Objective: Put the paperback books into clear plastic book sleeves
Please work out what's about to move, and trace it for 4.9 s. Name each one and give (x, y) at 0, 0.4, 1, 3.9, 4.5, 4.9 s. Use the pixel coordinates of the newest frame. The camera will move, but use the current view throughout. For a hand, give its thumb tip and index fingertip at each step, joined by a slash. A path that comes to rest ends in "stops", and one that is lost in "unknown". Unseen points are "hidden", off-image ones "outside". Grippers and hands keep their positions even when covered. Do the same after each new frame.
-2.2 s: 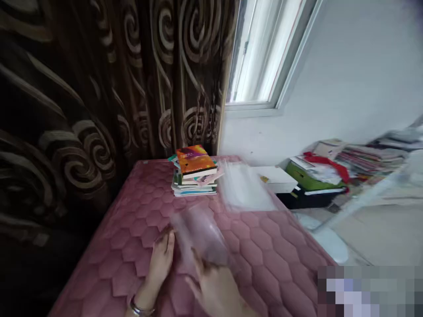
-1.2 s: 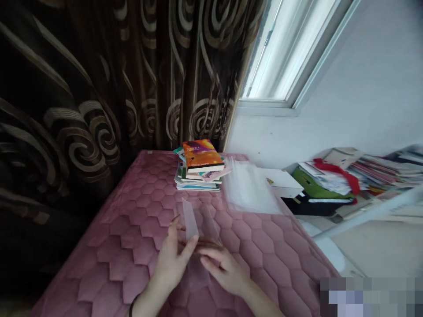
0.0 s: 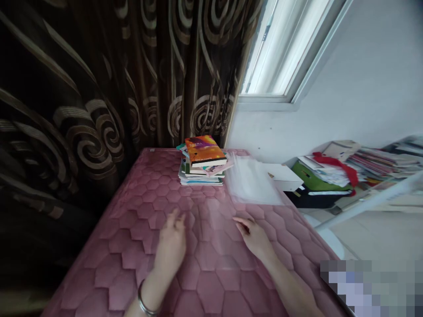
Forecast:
clear plastic book sleeve: (206, 240) (202, 237) (201, 233) (205, 227) (203, 233) (202, 231)
orange and purple paperback book: (205, 151) (205, 151) (203, 149) hidden (228, 229) (228, 229)
left hand: (180, 229)/(184, 216) (216, 263)/(217, 236) (216, 263)/(217, 236) (207, 255)/(206, 227) (202, 257)/(203, 226) (205, 274)/(204, 226)
right hand: (240, 223)/(233, 219) (241, 224)/(233, 221) (215, 167)/(209, 154) unknown

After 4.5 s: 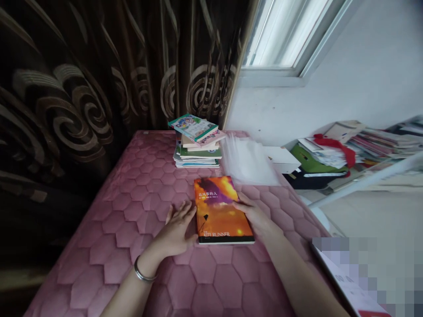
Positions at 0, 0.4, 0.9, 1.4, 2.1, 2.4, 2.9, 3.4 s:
left hand: (195, 236)/(197, 207) (198, 251)/(198, 207) (198, 249)/(200, 208) (202, 254)/(200, 209) (201, 254)/(198, 211) (201, 256)/(198, 211) (200, 253)/(198, 211) (200, 252)/(197, 210)

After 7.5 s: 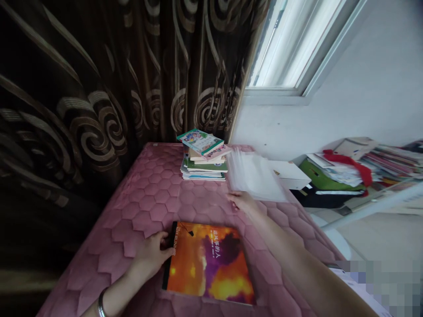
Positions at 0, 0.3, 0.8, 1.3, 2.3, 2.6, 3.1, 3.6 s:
clear plastic book sleeve: (205, 216) (208, 214) (209, 214) (209, 214) (209, 214) (209, 214) (207, 196) (208, 193)
orange and purple paperback book: (208, 262) (211, 258) (211, 256) (211, 257) (211, 259) (210, 256) (210, 250) (209, 250)
left hand: (172, 248)/(170, 236) (173, 248)/(173, 233) (174, 293)/(193, 262) (177, 298)/(192, 265) (182, 259)/(186, 252) (176, 220)/(178, 224) (177, 197)/(176, 196) (187, 192)/(185, 196)
right hand: (225, 194)/(228, 198) (227, 193)/(229, 196) (241, 270)/(231, 258) (245, 301)/(230, 276) (254, 263)/(242, 263) (237, 228)/(228, 216) (193, 228)/(193, 210) (189, 241)/(191, 212)

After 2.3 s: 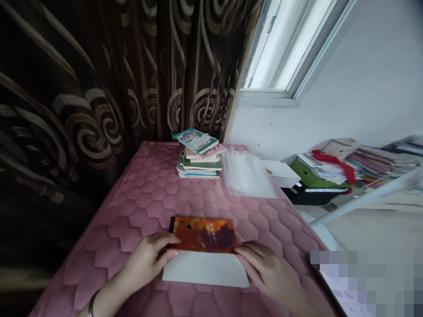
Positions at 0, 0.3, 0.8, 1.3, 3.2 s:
clear plastic book sleeve: (204, 210) (204, 210) (202, 192) (202, 189) (200, 188)
orange and purple paperback book: (205, 250) (204, 247) (204, 243) (204, 243) (204, 237)
left hand: (177, 251)/(182, 245) (172, 214)/(174, 219) (173, 194)/(172, 194) (183, 189)/(181, 193) (178, 198)/(177, 193)
right hand: (244, 252)/(233, 253) (229, 220)/(221, 210) (188, 222)/(188, 206) (185, 235)/(186, 208) (222, 200)/(225, 195)

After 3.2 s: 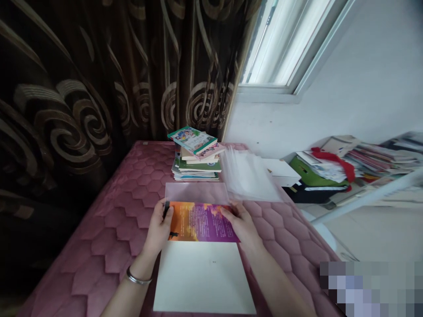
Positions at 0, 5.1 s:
orange and purple paperback book: (202, 253) (200, 243)

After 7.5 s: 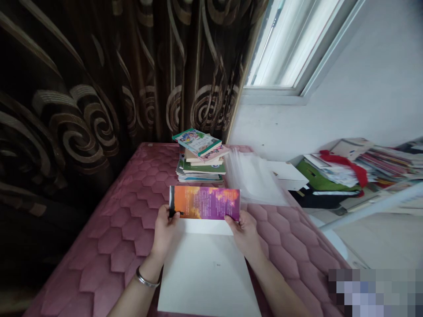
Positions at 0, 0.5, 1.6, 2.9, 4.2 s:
clear plastic book sleeve: (204, 203) (204, 202) (207, 204) (184, 230) (176, 237)
orange and purple paperback book: (206, 245) (206, 244) (206, 245) (216, 240) (205, 240)
left hand: (179, 212)/(173, 210) (178, 211)/(172, 208) (193, 190)/(193, 190) (172, 229)/(166, 233) (163, 236)/(160, 224)

